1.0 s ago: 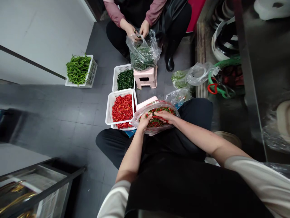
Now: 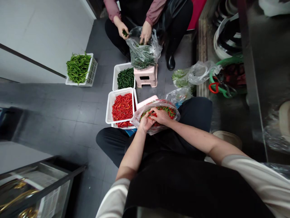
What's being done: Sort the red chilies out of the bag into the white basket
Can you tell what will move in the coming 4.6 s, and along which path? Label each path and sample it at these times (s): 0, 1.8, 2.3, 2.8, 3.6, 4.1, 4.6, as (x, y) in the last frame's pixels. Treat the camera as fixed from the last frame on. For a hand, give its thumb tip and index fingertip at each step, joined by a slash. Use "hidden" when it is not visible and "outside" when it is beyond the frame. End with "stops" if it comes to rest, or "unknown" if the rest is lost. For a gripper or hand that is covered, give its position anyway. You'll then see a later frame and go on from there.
clear plastic bag of red chilies: (156, 117) (156, 117) (150, 117) (154, 116) (151, 118) (156, 117) (155, 118)
right hand: (151, 116)/(151, 112) (152, 119)/(156, 120) unknown

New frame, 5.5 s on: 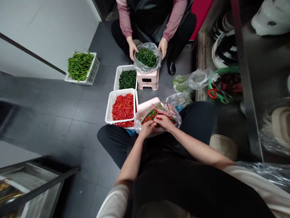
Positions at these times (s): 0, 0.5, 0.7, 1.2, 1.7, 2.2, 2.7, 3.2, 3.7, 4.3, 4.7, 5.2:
handful of red chilies: (158, 119) (159, 122) (158, 121) (159, 122) (162, 122) (163, 120) (161, 118) (165, 121) (170, 114) (163, 116) (162, 119) (162, 119)
left hand: (158, 124)/(156, 127) (152, 119)/(152, 120) (155, 121)/(153, 122) (156, 125)/(154, 118) (157, 125)/(150, 118) (158, 123)/(154, 116) (156, 120)/(156, 118) (161, 127)/(162, 129) (160, 117)/(159, 112) (160, 118)/(158, 118) (159, 116)/(157, 117) (159, 118)/(157, 120)
right hand: (154, 120)/(158, 121) (156, 119)/(159, 122) (154, 121)/(156, 123) (154, 121)/(157, 125) (157, 119)/(159, 121) (159, 117)/(162, 120) (158, 119)/(159, 119) (163, 116)/(164, 117) (166, 110)/(169, 110) (159, 113)/(162, 116) (161, 122)/(163, 122) (158, 120)/(160, 122)

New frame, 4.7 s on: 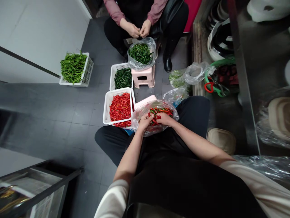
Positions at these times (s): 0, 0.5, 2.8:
handful of red chilies: (158, 117) (158, 117) (163, 113)
right hand: (157, 121)/(159, 121) (154, 119)/(157, 121) (157, 112)/(160, 112)

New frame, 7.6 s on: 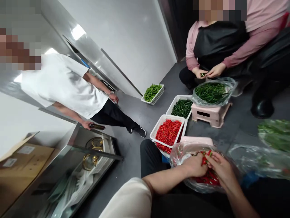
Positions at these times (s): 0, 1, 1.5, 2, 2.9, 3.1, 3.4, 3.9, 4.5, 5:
handful of red chilies: (209, 159) (219, 166) (222, 165) (214, 162) (203, 159) (203, 159) (205, 160) (200, 166) (201, 169) (202, 162)
left hand: (207, 167)/(202, 159) (217, 175)/(218, 175) (227, 174)/(221, 178) (203, 165)/(201, 168) (196, 161)/(197, 163) (193, 159)/(192, 161) (192, 157)/(189, 163) (191, 158)/(187, 159) (195, 161)/(194, 164) (201, 166)/(200, 168)
right hand: (203, 158)/(206, 154) (224, 158)/(222, 160) (220, 159)/(217, 160) unknown

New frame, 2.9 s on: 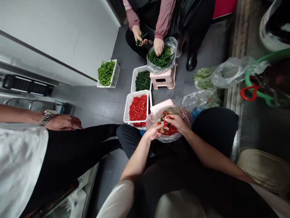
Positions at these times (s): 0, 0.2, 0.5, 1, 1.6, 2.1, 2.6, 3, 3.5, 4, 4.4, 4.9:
handful of red chilies: (169, 119) (168, 118) (170, 118) (168, 124) (169, 126) (168, 121) (169, 123) (168, 124) (167, 124) (180, 119) (179, 122) (174, 124)
left hand: (164, 124)/(165, 125) (162, 123)/(162, 125) (161, 122)/(160, 127) (160, 124)/(158, 126) (164, 124)/(163, 127) (169, 125)/(168, 126) (166, 127)/(168, 125) (167, 127)/(168, 128) (163, 122)/(168, 124) (170, 127)/(166, 125) (163, 128)/(162, 127) (164, 128)/(162, 127)
right hand: (164, 119)/(165, 122) (165, 118)/(165, 120) (166, 118)/(166, 118) (165, 122)/(166, 122) (165, 122)/(166, 122) (163, 123)/(164, 125) (163, 123)/(166, 126) (165, 123)/(167, 125) (163, 128)/(167, 129) (176, 117)/(176, 118) (173, 122)/(175, 122) (167, 130)/(171, 133)

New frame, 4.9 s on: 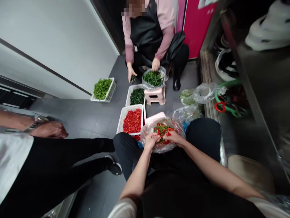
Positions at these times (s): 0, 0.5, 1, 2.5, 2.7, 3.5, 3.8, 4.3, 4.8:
handful of red chilies: (168, 134) (169, 128) (166, 131) (167, 132) (167, 135) (132, 121) hidden hidden hidden
right hand: (162, 137)/(166, 140) (163, 131)/(164, 132) (162, 131)/(164, 133) (158, 134)/(160, 134) (157, 137)/(159, 135) unknown

